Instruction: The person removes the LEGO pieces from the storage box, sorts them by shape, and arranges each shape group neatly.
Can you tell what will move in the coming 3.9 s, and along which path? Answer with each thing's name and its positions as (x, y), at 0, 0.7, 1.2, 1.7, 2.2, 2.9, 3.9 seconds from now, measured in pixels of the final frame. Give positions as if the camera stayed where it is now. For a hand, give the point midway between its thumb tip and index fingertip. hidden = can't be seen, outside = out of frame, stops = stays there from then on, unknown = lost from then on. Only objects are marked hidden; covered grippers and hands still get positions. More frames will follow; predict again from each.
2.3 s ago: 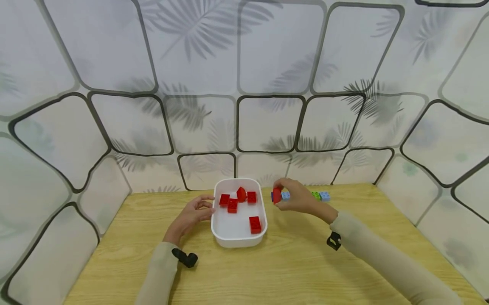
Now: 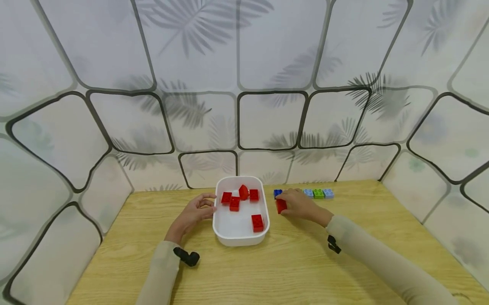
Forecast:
right hand: (278, 206) (278, 206) (278, 206) (278, 205) (268, 198) (255, 210) (251, 224)

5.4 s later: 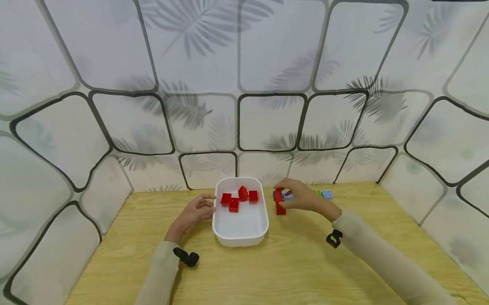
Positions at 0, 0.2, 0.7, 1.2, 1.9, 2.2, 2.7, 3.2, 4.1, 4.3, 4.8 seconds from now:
red LEGO brick: (278, 196) (287, 198) (292, 208) (295, 210) (293, 208) stops
right hand: (276, 196) (284, 198) (291, 206) (296, 209) (293, 210) (293, 209) (291, 209) (290, 208) (291, 208) (291, 208) (290, 202)

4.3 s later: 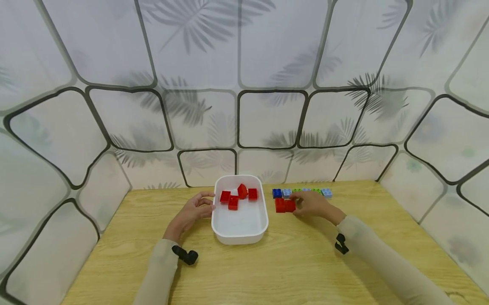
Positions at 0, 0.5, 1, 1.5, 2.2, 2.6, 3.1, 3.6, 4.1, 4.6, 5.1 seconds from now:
red LEGO brick: (233, 202) (233, 202) (233, 202) (233, 202) (233, 202) (233, 202) (233, 202) (234, 204) (233, 206) (238, 207) (253, 193)
right hand: (291, 206) (290, 200) (272, 191) (249, 193) (233, 199) (231, 202) (230, 204) (232, 205) (231, 208) (236, 208) (250, 195)

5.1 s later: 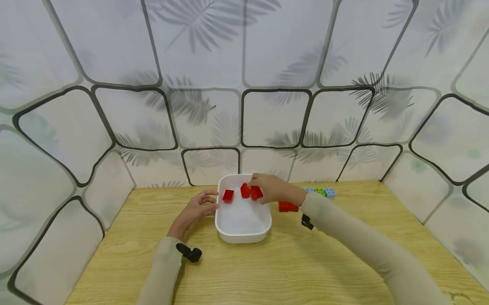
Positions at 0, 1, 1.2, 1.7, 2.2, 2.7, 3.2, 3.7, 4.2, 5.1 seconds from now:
red LEGO brick: (256, 192) (301, 194) (304, 199) (306, 205) (309, 207) (309, 206) (305, 205) stops
right hand: (253, 194) (299, 194) (302, 197) (306, 203) (309, 205) (309, 205) (307, 205) stops

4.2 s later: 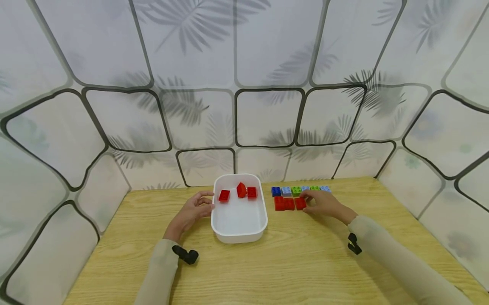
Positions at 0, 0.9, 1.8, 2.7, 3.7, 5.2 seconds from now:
right hand: (301, 204) (301, 204) (300, 205) (300, 203) (268, 185) (225, 195)

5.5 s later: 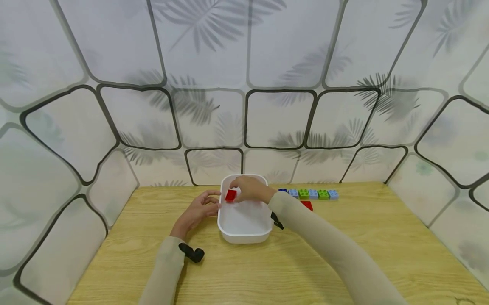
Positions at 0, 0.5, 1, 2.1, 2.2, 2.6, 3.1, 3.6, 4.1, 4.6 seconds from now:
red LEGO brick: (231, 196) (230, 196) (229, 195) (230, 195) (232, 195) (237, 192) (247, 191) (281, 186) (311, 192) (319, 198)
right hand: (233, 195) (228, 192) (228, 196) (229, 198) (230, 197) (235, 193) (244, 193) (278, 189) (308, 192) (316, 200)

